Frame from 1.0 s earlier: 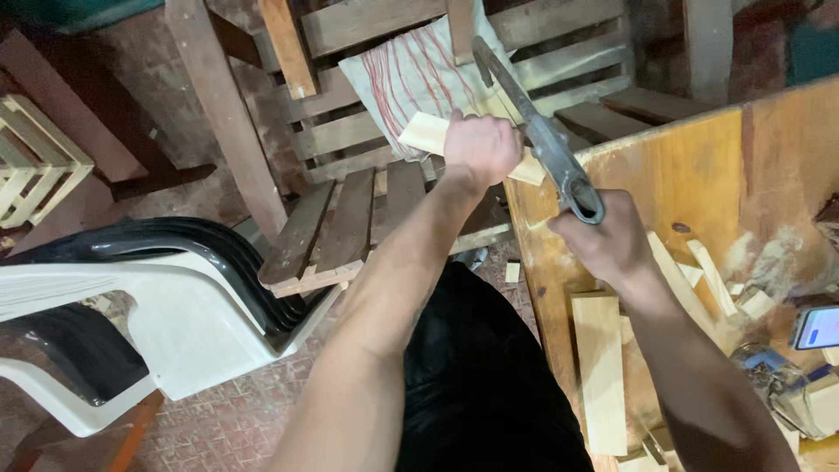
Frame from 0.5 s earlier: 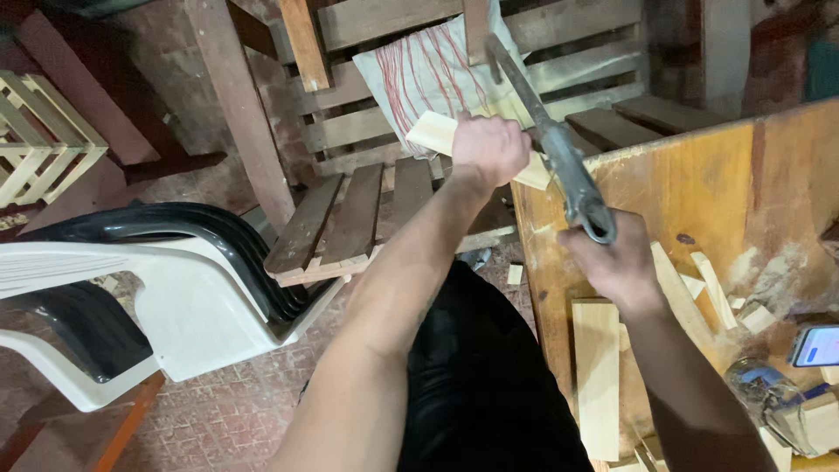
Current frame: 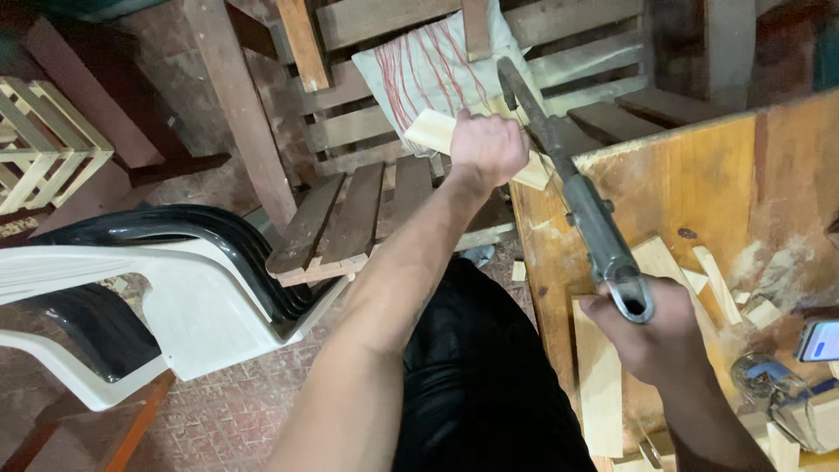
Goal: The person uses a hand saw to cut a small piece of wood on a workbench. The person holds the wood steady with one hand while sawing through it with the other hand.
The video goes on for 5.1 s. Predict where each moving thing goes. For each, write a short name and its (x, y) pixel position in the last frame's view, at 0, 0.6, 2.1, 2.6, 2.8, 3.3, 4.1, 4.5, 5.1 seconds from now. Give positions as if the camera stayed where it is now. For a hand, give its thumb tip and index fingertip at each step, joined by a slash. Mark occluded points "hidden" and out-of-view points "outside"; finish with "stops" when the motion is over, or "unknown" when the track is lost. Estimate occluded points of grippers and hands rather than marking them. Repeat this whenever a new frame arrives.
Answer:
gray metal hacksaw: (577, 194) (579, 193) (547, 144) (588, 171) (584, 171) (579, 180) (591, 201) (640, 258) (701, 331)
small pale wooden slat: (476, 148) (476, 144) (460, 136) (489, 174) (489, 161) (486, 143) (493, 196) (513, 238) (579, 288)
left hand: (516, 133)/(503, 163) (512, 143)/(504, 146) (505, 135)/(489, 141) (528, 193)/(521, 160) (526, 187)/(512, 159) (528, 178)/(505, 183) (511, 226)/(513, 186) (537, 263)/(543, 217) (556, 334)/(553, 280)
right hand: (585, 298)/(607, 316) (584, 294)/(612, 319) (566, 243)/(584, 259) (588, 279)/(598, 300) (576, 275)/(586, 287) (565, 279)/(571, 297) (602, 312)/(623, 320) (660, 389)/(675, 401) (733, 463)/(721, 452)

